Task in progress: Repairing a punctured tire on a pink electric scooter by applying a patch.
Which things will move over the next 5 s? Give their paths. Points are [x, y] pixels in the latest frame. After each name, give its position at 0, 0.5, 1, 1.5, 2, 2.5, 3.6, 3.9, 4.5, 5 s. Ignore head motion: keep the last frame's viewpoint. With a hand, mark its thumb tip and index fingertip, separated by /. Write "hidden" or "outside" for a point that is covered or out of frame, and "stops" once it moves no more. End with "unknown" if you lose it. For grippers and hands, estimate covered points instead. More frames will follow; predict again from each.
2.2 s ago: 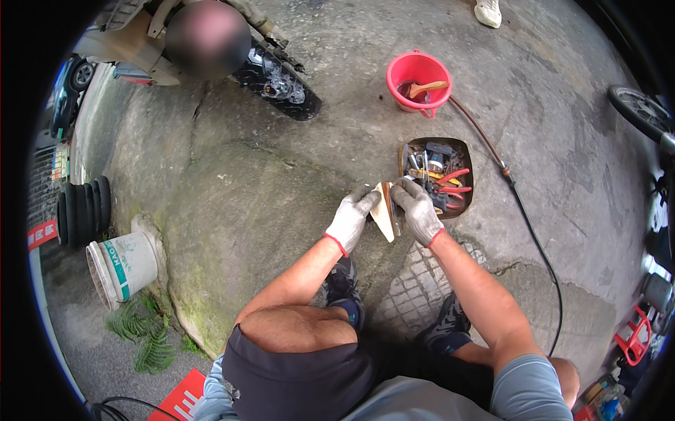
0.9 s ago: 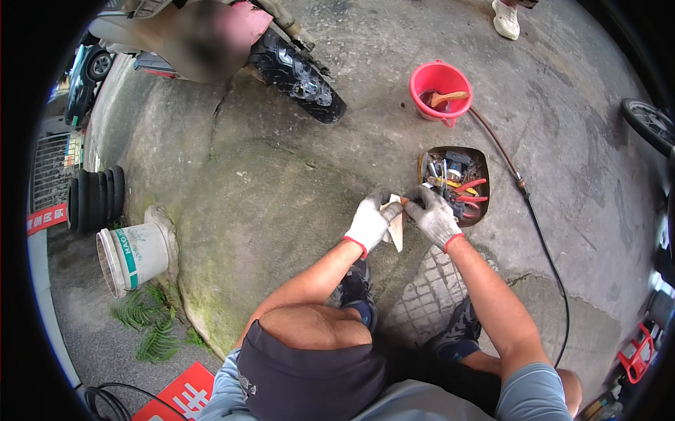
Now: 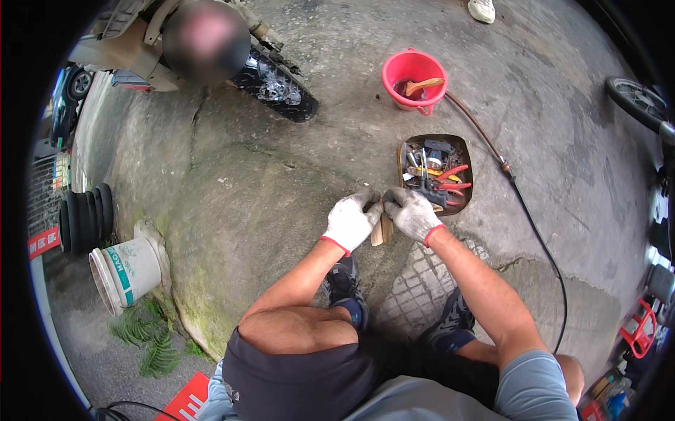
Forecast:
pack of tire plug strips with cream backing: [381, 225] [379, 228] [374, 224] [375, 223] [374, 224] [359, 210] [369, 192] [373, 198] [373, 204] [374, 219]
left hand: [378, 206]/[375, 200] [376, 201]/[374, 199] [372, 198]/[376, 198] [372, 201]/[374, 200] [372, 201]/[372, 199] [342, 189]/[348, 190] [369, 195]/[373, 192] [370, 196]/[375, 195] [374, 197]/[375, 193] [376, 201]/[375, 198]
right hand: [389, 204]/[389, 200] [385, 205]/[385, 204] [385, 202]/[381, 200] [383, 206]/[386, 189] [380, 207]/[387, 200] [376, 195]/[379, 196] [375, 199]/[379, 191] [377, 199]/[382, 191] [386, 194]/[382, 188] [388, 196]/[385, 196]

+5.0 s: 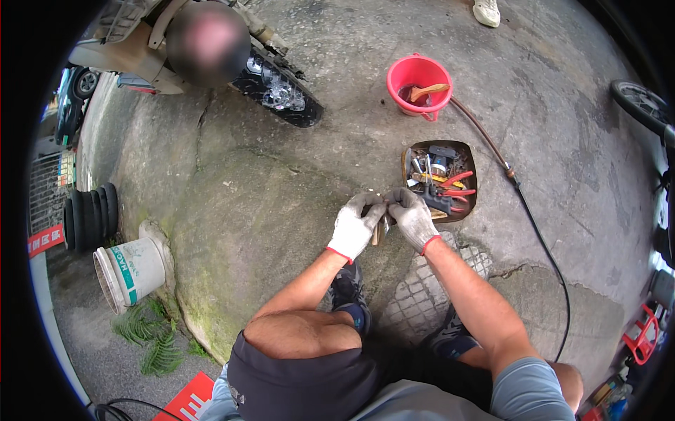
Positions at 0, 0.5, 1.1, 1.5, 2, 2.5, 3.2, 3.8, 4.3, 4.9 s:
red-handled long-nose pliers: [451, 183] [451, 183] [451, 183] [451, 183] [451, 183] [451, 183] [451, 183] [477, 187] [403, 216] [407, 209]
left hand: [381, 207]/[380, 203] [376, 207]/[372, 186] [371, 206]/[375, 198] [382, 205]/[382, 197] [379, 202]/[381, 203] [394, 208]/[390, 213] [395, 221]/[389, 225] [395, 216]/[393, 215] [402, 225]/[400, 226] [386, 212]/[383, 207]
right hand: [392, 202]/[390, 201] [391, 206]/[390, 205] [390, 206]/[396, 201] [390, 203]/[394, 200] [395, 199]/[398, 198] [398, 200]/[401, 201] [462, 210]/[466, 199] [489, 182]/[489, 185] [410, 231]/[407, 225] [412, 223]/[414, 216]

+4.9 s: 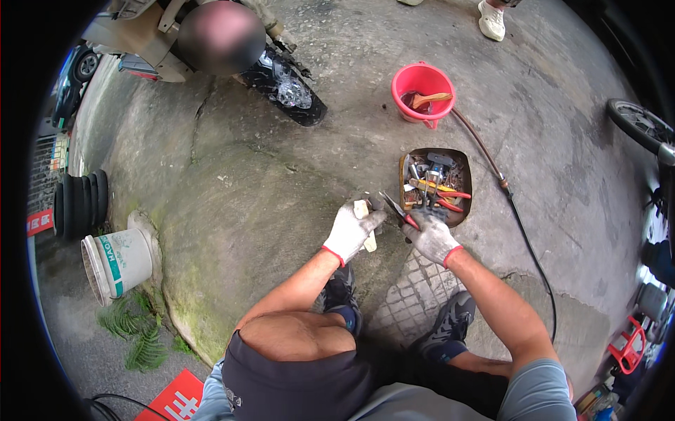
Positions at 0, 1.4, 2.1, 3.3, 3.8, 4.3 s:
pack of tire plug strips with cream backing: [365, 224] [362, 209] [367, 213] [362, 222] [364, 229] [356, 225]
red-handled long-nose pliers: [402, 214] [392, 218] [466, 188] stops
black T-handle plug insertion tool: [428, 213] [428, 213] [418, 212] [396, 227] [400, 229] [400, 242]
right hand: [406, 228]/[408, 221] [390, 231]/[399, 226] [429, 218]/[425, 207] [386, 212]/[387, 212] [389, 215]/[394, 211] [388, 230]/[393, 222]

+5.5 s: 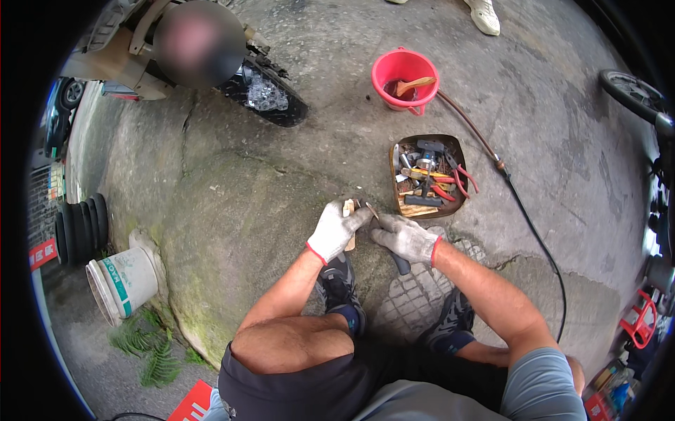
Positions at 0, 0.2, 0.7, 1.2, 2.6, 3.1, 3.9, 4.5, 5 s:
pack of tire plug strips with cream backing: [349, 221] [349, 221] [354, 221] [355, 218] [369, 215] [367, 220] [348, 234] stops
black T-handle plug insertion tool: [392, 246] [396, 252] [393, 250] [390, 258] [401, 259] [392, 261] [380, 236] [377, 229] [373, 238]
red-handled pliers: [440, 186] [440, 186] [440, 186] [440, 186] [439, 183] [375, 201] [378, 211] [373, 215] [376, 216]
left hand: [366, 214]/[366, 216] [367, 217]/[367, 215] [370, 216]/[367, 211] [370, 221]/[368, 221] [385, 218]/[385, 218] [386, 221]/[389, 217] [349, 195]/[356, 195] stops
right hand: [374, 237]/[377, 230] [376, 241]/[379, 232] [376, 239]/[381, 232] [375, 246]/[375, 239] [445, 178]/[449, 169] [380, 199]/[372, 204] [391, 220]/[384, 204] [388, 221]/[386, 209] [381, 223]/[377, 211]

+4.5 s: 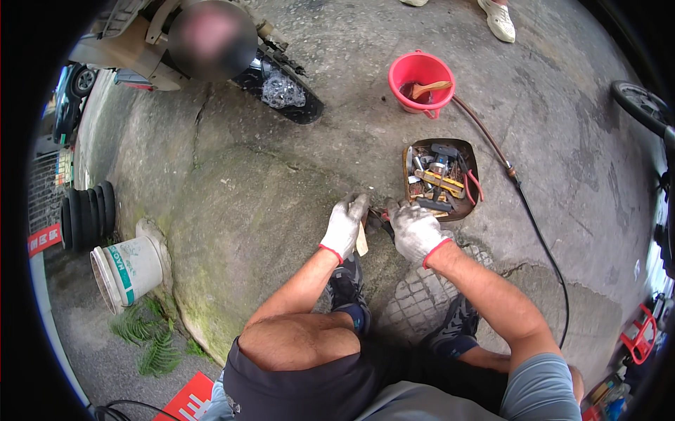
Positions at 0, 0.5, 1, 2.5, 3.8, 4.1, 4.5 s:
pack of tire plug strips with cream backing: [362, 236] [362, 235] [360, 235] [345, 213] [462, 179] stops
orange-brown tire plug strip: hidden hidden hidden [356, 207] [364, 164] [368, 175] [371, 177]
black T-handle plug insertion tool: [388, 229] [383, 239] [391, 239] [368, 222] [386, 183] [381, 193] [357, 228]
red-handled pliers: [385, 216] [388, 217] [386, 214] [375, 219] [405, 193] [395, 201] [394, 197]
left hand: [364, 196]/[367, 196] [367, 193]/[371, 196] [364, 200]/[364, 197] [333, 189]/[342, 190] [372, 181]/[373, 166] [379, 194]/[387, 183] [370, 185]/[373, 212]
right hand: [399, 222]/[398, 210] [392, 224]/[389, 212] [397, 223]/[394, 214] [378, 229]/[383, 219] [397, 206]/[402, 189] [386, 214]/[391, 196] [385, 203]/[401, 198]

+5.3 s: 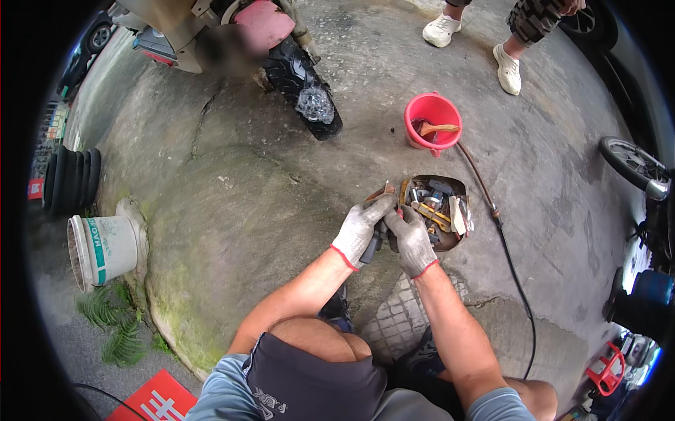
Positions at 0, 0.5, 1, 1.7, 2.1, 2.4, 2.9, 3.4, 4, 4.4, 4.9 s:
orange-brown tire plug strip: [379, 193] [384, 195] [389, 191] [364, 196] [369, 202] [370, 201] [388, 201] [370, 190] [359, 187] [361, 189] [358, 198]
black T-handle plug insertion tool: [373, 240] [357, 238] [371, 243] [364, 238] [362, 240] [354, 248] [364, 247] [372, 244] [363, 238] stops
red-handled pliers: [400, 213] [402, 219] [399, 216] [409, 216] [406, 216] [401, 216] [403, 217] [395, 209] [387, 207] [388, 208] [418, 224]
left hand: [389, 196]/[396, 206] [382, 209]/[386, 226] [376, 193]/[389, 213] [372, 199]/[370, 222] [378, 206]/[373, 225] [381, 207]/[380, 225] [385, 209]/[385, 231] [370, 195]/[375, 218] [361, 192]/[372, 209] [363, 194]/[370, 214] [367, 204]/[369, 225]
right hand: [389, 210]/[385, 217] [387, 213]/[385, 226] [385, 208]/[379, 218] [406, 230]/[408, 213] [413, 228]/[408, 213] [396, 227]/[405, 219] [389, 220]/[383, 237] [380, 205]/[378, 220] [372, 202]/[372, 215] [378, 202]/[372, 216] [416, 232]/[420, 223]

